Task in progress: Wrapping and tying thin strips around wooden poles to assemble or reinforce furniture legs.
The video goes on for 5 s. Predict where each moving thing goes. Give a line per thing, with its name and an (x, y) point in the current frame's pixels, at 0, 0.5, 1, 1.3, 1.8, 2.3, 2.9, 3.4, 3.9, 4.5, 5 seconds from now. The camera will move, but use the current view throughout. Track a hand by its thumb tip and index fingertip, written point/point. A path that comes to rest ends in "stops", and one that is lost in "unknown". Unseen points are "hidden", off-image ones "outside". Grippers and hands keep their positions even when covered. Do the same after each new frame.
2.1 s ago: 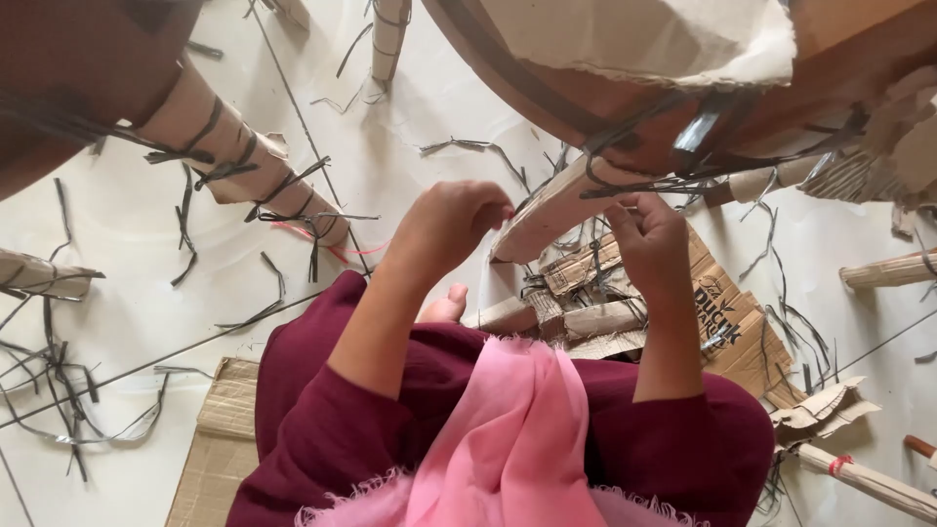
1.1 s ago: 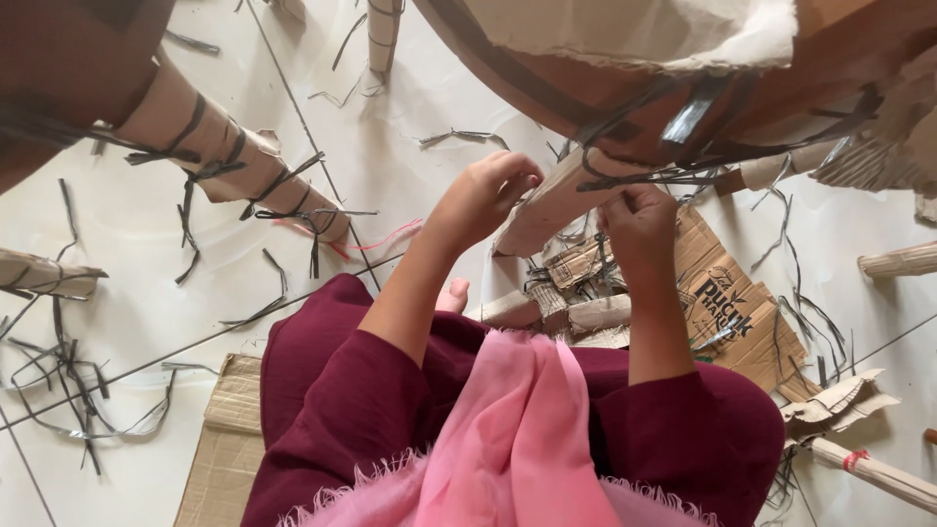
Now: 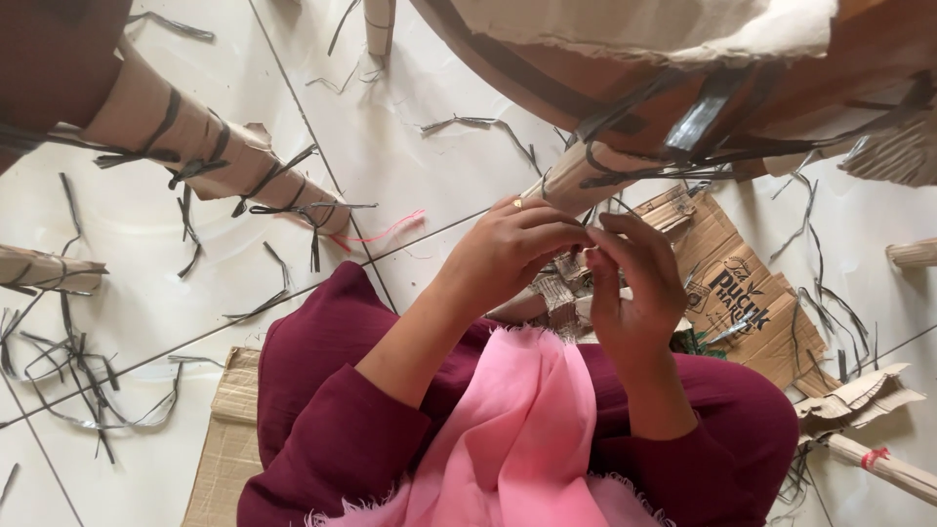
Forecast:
thin dark plastic tying strip: (583, 227) (577, 231) (577, 250) (554, 240) (583, 205) (589, 211) (618, 208) (604, 217) (602, 212) (606, 222) (612, 215)
left hand: (575, 242)/(586, 237) (568, 256)/(576, 262) (566, 270)/(574, 271) (535, 200)/(542, 226) (535, 190)/(540, 237) (573, 231)/(582, 237) (607, 234)/(615, 212) (605, 226)/(609, 221) (587, 217)/(603, 207) (582, 233)/(588, 196) (594, 229)/(613, 214)
right hand: (592, 246)/(589, 232) (598, 246)/(603, 231) (605, 257)/(598, 242) (578, 264)/(576, 266) (634, 211)/(628, 219) (621, 195)/(616, 206) (634, 225)/(637, 233) (608, 235)/(613, 221) (606, 217)/(609, 218) (609, 230)/(587, 245) (605, 224)/(624, 205)

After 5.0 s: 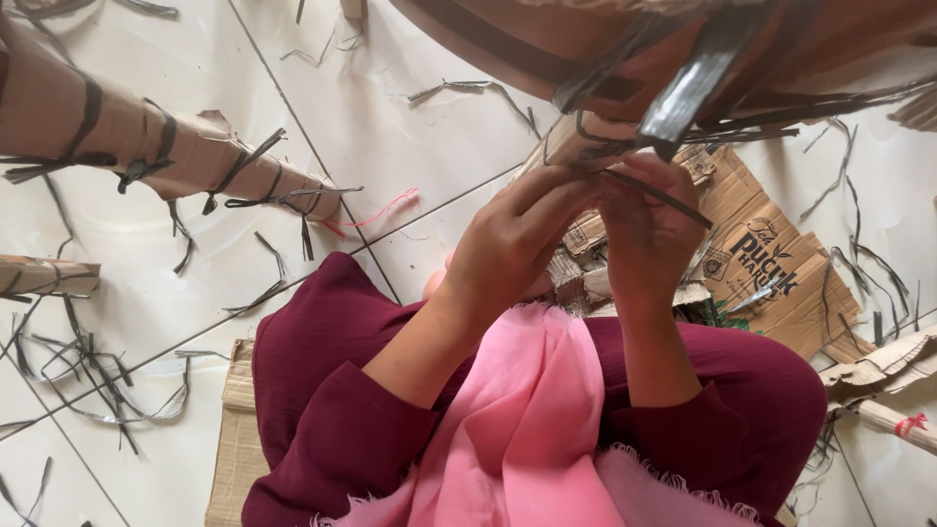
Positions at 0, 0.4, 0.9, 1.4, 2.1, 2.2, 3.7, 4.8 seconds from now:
thin dark plastic tying strip: (615, 176) (609, 199) (607, 197) (593, 193) (581, 184) (578, 182) (590, 170) (590, 170)
left hand: (586, 198)/(607, 179) (579, 191)/(600, 182) (585, 182)/(607, 158) (577, 183)/(605, 139) (577, 201)/(518, 176) (574, 200)/(509, 180) (513, 289)/(511, 261) (506, 284)/(507, 249)
right hand: (606, 188)/(627, 164) (597, 204)/(603, 196) (603, 201)/(598, 199) (604, 186)/(591, 188) (582, 188)/(584, 193) (576, 190)/(580, 194) (603, 258)/(605, 252) (665, 188)/(665, 174)

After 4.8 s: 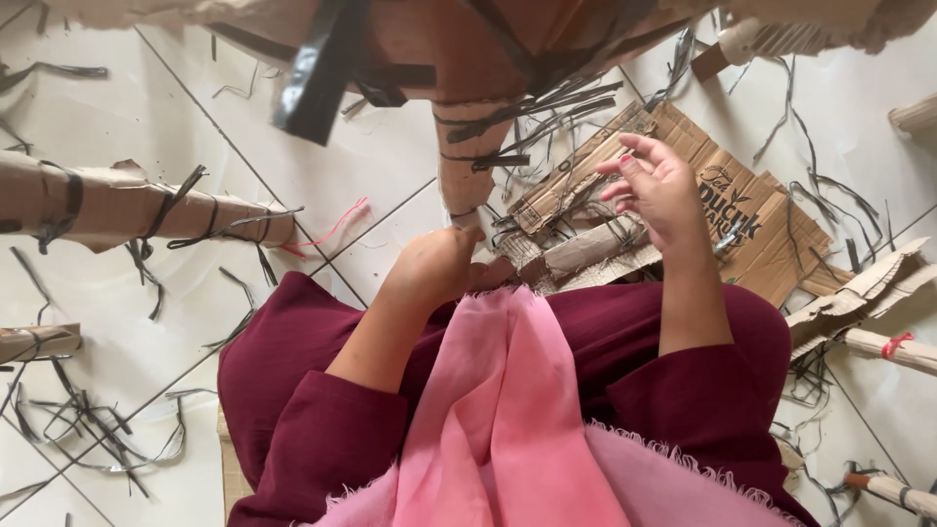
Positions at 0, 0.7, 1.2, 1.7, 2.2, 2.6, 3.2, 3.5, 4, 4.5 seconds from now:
long dark plastic tying strip: (807, 139) (807, 139) (807, 139) (807, 139) (807, 139) (807, 139) (807, 139) (807, 139) (819, 155) (778, 228)
left hand: (483, 275)/(480, 241) (494, 276)/(485, 249) (512, 291)/(515, 280) (576, 313)/(623, 283) (853, 346)/(835, 338) (817, 334)/(809, 329) (826, 329)/(813, 323) (824, 337)/(818, 330) (831, 336)/(820, 330) (820, 346)/(813, 343)
right hand: (627, 151)/(627, 136) (582, 225)/(580, 216) (580, 237)/(578, 224) (672, 292)/(672, 280) (849, 334)/(847, 330) (836, 272)/(846, 261) (828, 250)/(860, 237) (829, 193)/(875, 195) (821, 158)/(824, 152) (787, 225)/(793, 216)

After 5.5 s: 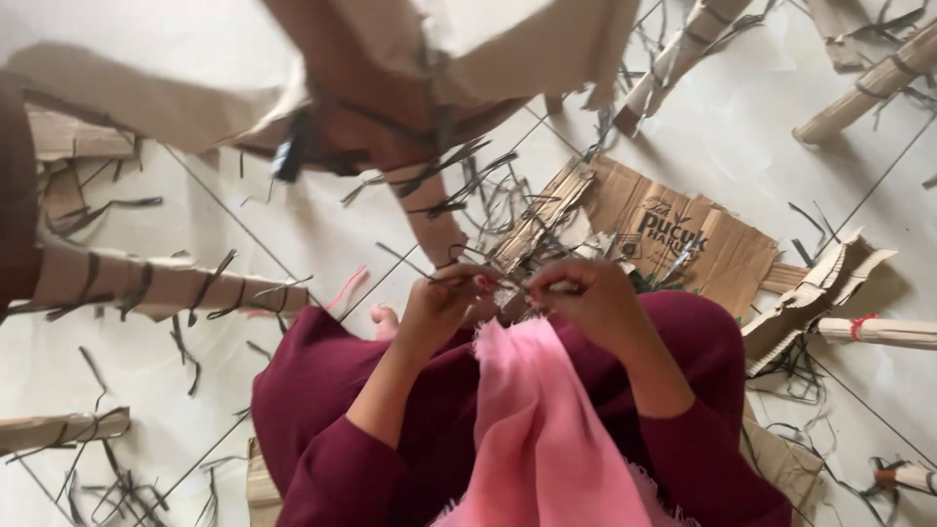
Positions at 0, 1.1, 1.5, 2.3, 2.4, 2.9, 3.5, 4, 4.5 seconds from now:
long dark plastic tying strip: (512, 284) (455, 269) (516, 231) (411, 219) (410, 220) (390, 251) (373, 258) (361, 267) (346, 271)
thin dark plastic tying strip: (417, 268) (469, 279) (452, 282) stops
left hand: (486, 281)/(498, 277) (446, 274)/(444, 267) (416, 295)/(405, 273) (415, 212)/(426, 201) (411, 220)/(422, 206) (426, 271)/(421, 270) (437, 258)/(441, 262) (418, 252)/(404, 234) (401, 271)/(419, 270)
right hand: (538, 304)/(535, 294) (497, 277)/(491, 265) (551, 230)/(552, 228) (465, 198)/(462, 209) (468, 200)/(467, 218) (455, 251)/(454, 242) (418, 276)/(423, 248) (425, 263)/(424, 268) (418, 272)/(421, 269)

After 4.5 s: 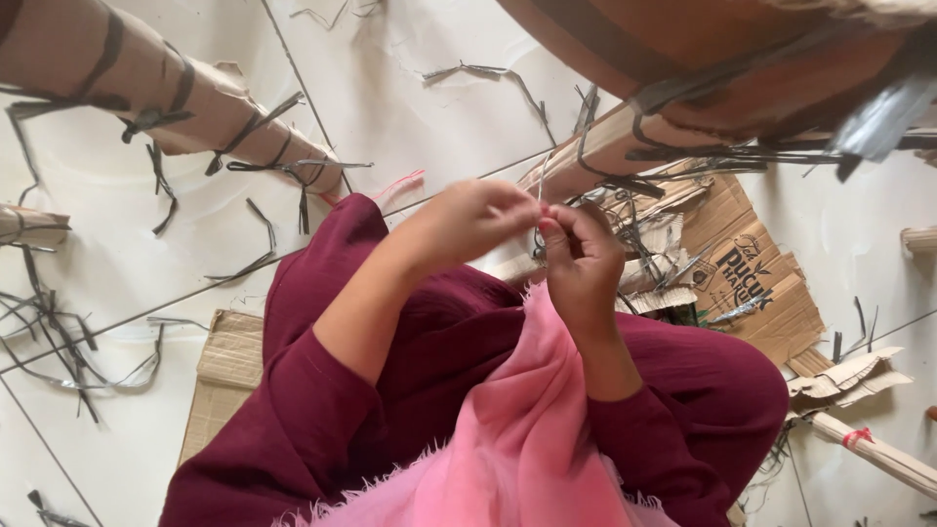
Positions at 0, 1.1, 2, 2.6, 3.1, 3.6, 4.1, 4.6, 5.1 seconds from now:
long dark plastic tying strip: (542, 202) (543, 183) (552, 194) (559, 202) (555, 193) (549, 211) (550, 192) (547, 206) (547, 196)
left hand: (542, 216)/(537, 217) (501, 112)/(515, 136) (529, 154)/(540, 169) (551, 200)/(516, 138) (543, 186)/(538, 171) (542, 201)/(539, 203) (546, 176)/(546, 171) (537, 199)/(540, 190) (545, 202)/(553, 205)
right hand: (543, 221)/(542, 218) (527, 227)/(535, 234) (553, 238)/(564, 251) (549, 242)/(560, 252) (542, 246)/(552, 255) (538, 249)/(549, 260) (523, 239)/(526, 232) (537, 241)/(544, 235) (532, 199)/(546, 204)

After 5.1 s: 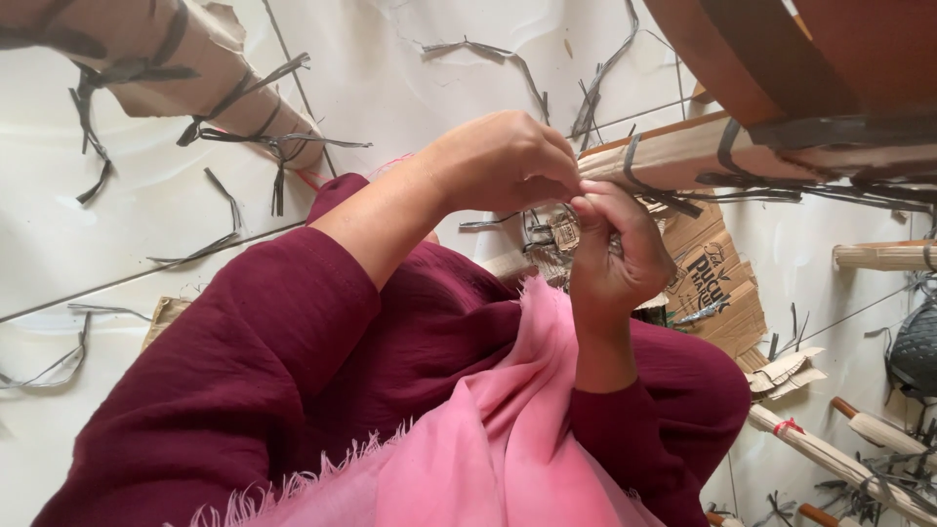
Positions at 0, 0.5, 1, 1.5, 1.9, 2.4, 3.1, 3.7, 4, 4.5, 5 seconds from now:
long dark plastic tying strip: (577, 187) (579, 184) (572, 172) (580, 175) (578, 178) (577, 182) (610, 174) stops
thin dark plastic tying strip: (490, 222) (490, 222) (490, 222) (490, 222) (490, 222) (490, 222) (490, 222) (518, 211) (518, 220) (587, 257) (630, 257)
left hand: (572, 194)/(581, 198) (569, 179)/(575, 186) (554, 182)/(581, 137) (561, 192)/(563, 128) (567, 193)/(552, 142) (551, 164)/(550, 113) (502, 186)/(502, 162) (509, 216)/(504, 181) (492, 209)/(495, 215) (545, 223)/(545, 236) (508, 144)/(510, 133)
right hand: (570, 190)/(583, 198) (573, 192)/(582, 196) (580, 192)/(583, 179) (575, 197)/(575, 193) (563, 204)/(574, 196) (577, 225)/(596, 235) (578, 232)/(579, 221) (509, 215)/(514, 216) (518, 223)/(522, 219) (585, 262)/(593, 255) (658, 249)/(657, 245)

